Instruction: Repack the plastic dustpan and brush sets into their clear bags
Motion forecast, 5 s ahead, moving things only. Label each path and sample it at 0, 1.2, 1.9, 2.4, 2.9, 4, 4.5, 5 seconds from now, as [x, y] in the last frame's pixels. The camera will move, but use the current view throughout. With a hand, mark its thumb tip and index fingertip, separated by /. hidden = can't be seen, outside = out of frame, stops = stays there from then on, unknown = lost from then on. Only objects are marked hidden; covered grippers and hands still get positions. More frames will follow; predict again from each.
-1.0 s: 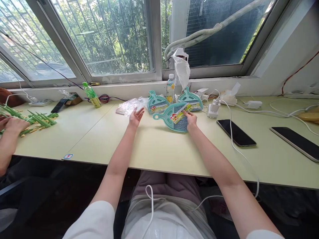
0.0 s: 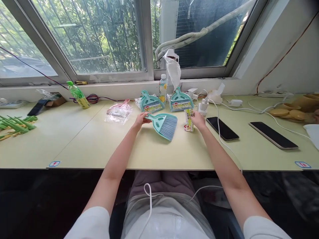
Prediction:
mint green plastic dustpan: [163, 125] [171, 131] [149, 130] [144, 130] [142, 131] [144, 128] [144, 128] [157, 132]
mint green hand brush: [164, 125] [172, 132] [187, 119] [175, 122] [164, 122] [175, 124] [182, 130] [181, 131]
colorful paper label card: [189, 121] [206, 123] stops
left hand: [149, 113]/[151, 114] [168, 118]/[171, 114] [147, 115]/[147, 119] [144, 116]/[143, 121] [144, 121]/[145, 115] [136, 115]/[133, 116] [146, 118]/[139, 122] [148, 127]/[142, 127]
right hand: [187, 116]/[188, 112] [169, 123]/[171, 123] [184, 107]/[181, 113] [175, 112]/[177, 117] [169, 124]/[167, 113] [179, 120]/[177, 118] [183, 119]/[181, 120] [177, 126]/[182, 125]

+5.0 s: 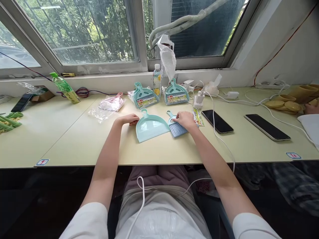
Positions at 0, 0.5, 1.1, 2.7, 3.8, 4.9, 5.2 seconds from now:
mint green plastic dustpan: [151, 127] [154, 131] [168, 128] [168, 129] [168, 118] [155, 111] [155, 111]
mint green hand brush: [176, 125] [178, 119] [168, 128] [168, 129] [168, 119] [156, 110] [155, 111]
colorful paper label card: [198, 118] [198, 118] [198, 118] [198, 118] [198, 118] [175, 122] [172, 118]
left hand: [141, 122]/[135, 122] [150, 124]/[141, 123] [154, 120]/[150, 112] [154, 119]/[159, 118] [166, 116]/[167, 108] [148, 110]/[152, 108] [149, 109]/[152, 109]
right hand: [172, 120]/[177, 119] [175, 110]/[177, 110] [165, 120]/[168, 120] [161, 121]/[163, 121] [166, 110]/[167, 110] [170, 122]/[172, 110] [171, 117]/[169, 114]

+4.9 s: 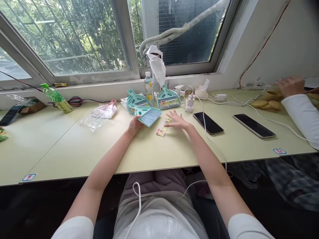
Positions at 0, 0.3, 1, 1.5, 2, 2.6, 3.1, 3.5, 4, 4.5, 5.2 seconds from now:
mint green plastic dustpan: [149, 116] [148, 116] [152, 116] [151, 118] [152, 119] [152, 117] [152, 114] [149, 111] [153, 113] [153, 112] [158, 111]
mint green hand brush: [149, 116] [148, 116] [151, 116] [151, 118] [152, 119] [152, 116] [152, 114] [148, 110] [152, 113] [152, 112] [158, 111]
colorful paper label card: [164, 127] [163, 123] [154, 120] [158, 126] [163, 126] [156, 125] [156, 120] [153, 115] [156, 118] [156, 116] [163, 114]
left hand: [141, 116]/[145, 114] [142, 115]/[145, 115] [149, 122]/[151, 115] [150, 122]/[152, 115] [150, 122]/[150, 115] [149, 121]/[150, 116] [149, 124]/[150, 115] [147, 120]/[148, 113] [149, 120]/[151, 117] [149, 121]/[149, 114] [124, 107]/[121, 104]
right hand: [163, 127]/[165, 115] [164, 122]/[163, 119] [152, 126]/[149, 116] [156, 118]/[157, 108] [161, 112]/[162, 115] [163, 113]/[161, 115] [165, 110]/[166, 113] [156, 116]/[157, 116] [159, 117]/[160, 116] [158, 118]/[160, 115] [165, 117]/[166, 113]

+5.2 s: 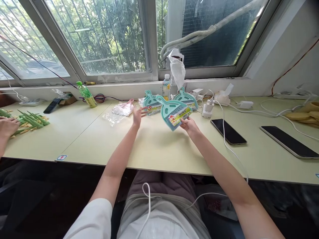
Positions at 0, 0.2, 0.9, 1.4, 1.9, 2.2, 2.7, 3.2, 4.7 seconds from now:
mint green plastic dustpan: [174, 113] [174, 113] [173, 118] [176, 116] [179, 111] [171, 115] [173, 117] [166, 115] [172, 111]
mint green hand brush: [173, 112] [174, 113] [172, 117] [175, 115] [179, 111] [171, 115] [172, 116] [165, 114] [172, 110]
colorful paper label card: [179, 116] [180, 116] [178, 119] [180, 117] [184, 114] [177, 117] [178, 118] [173, 118] [177, 115]
clear plastic bag: [115, 116] [115, 116] [112, 120] [150, 107] [149, 109] [147, 106] [149, 100] [146, 99] [167, 106]
left hand: [141, 106]/[139, 103] [121, 111]/[115, 106] [123, 115]/[124, 114] [142, 117]/[150, 116] [147, 118]/[147, 117] [142, 114]/[144, 115] [143, 111]/[146, 110] [138, 107]/[126, 104] [165, 117]/[167, 115]
right hand: [180, 120]/[182, 116] [181, 120]/[182, 115] [180, 122]/[181, 118] [181, 121]/[183, 118] [185, 118]/[186, 114] [178, 120]/[179, 116] [180, 121]/[181, 117] [172, 119]/[175, 117] [177, 116]/[181, 115]

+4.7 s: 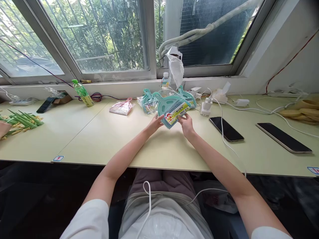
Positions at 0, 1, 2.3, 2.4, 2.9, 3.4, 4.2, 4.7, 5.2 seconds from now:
clear plastic bag: [167, 104] [174, 108] [173, 106] [175, 106] stops
left hand: [165, 115]/[167, 113] [170, 121]/[163, 108] [168, 119]/[161, 106] [171, 121]/[162, 107] [174, 120]/[166, 110] [171, 119]/[173, 116] [164, 118]/[166, 120] [167, 117]/[172, 116] [167, 120]/[171, 115]
right hand: [176, 114]/[181, 113] [184, 110]/[184, 113] [177, 116]/[180, 112] [177, 116]/[181, 112] [179, 113]/[185, 112] [178, 114]/[183, 113] stops

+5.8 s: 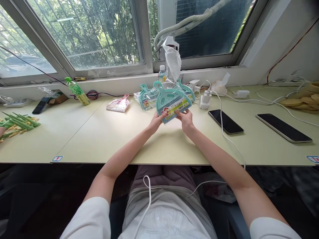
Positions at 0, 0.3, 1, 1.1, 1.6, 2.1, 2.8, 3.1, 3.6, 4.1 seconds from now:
mint green plastic dustpan: [172, 102] [177, 99] [177, 99] [175, 100] [171, 104] [170, 104] [169, 105] [169, 105] [169, 105] [166, 104]
mint green hand brush: [171, 102] [177, 98] [176, 98] [175, 99] [170, 103] [169, 103] [169, 104] [169, 104] [169, 105] [165, 104]
colorful paper label card: [175, 108] [180, 105] [180, 105] [178, 106] [174, 110] [173, 110] [172, 111] [172, 111] [172, 111] [169, 110]
clear plastic bag: [172, 99] [177, 98] [177, 98] [175, 98] [171, 104] [170, 104] [169, 105] [169, 105] [169, 106] [166, 106]
left hand: [168, 111]/[167, 106] [173, 117]/[174, 110] [171, 113]/[170, 110] [167, 111]/[167, 107] [169, 113]/[166, 110] [168, 112]/[166, 110] [167, 113]/[165, 110] [168, 114]/[165, 110] [168, 115]/[165, 111] [164, 114]/[161, 110]

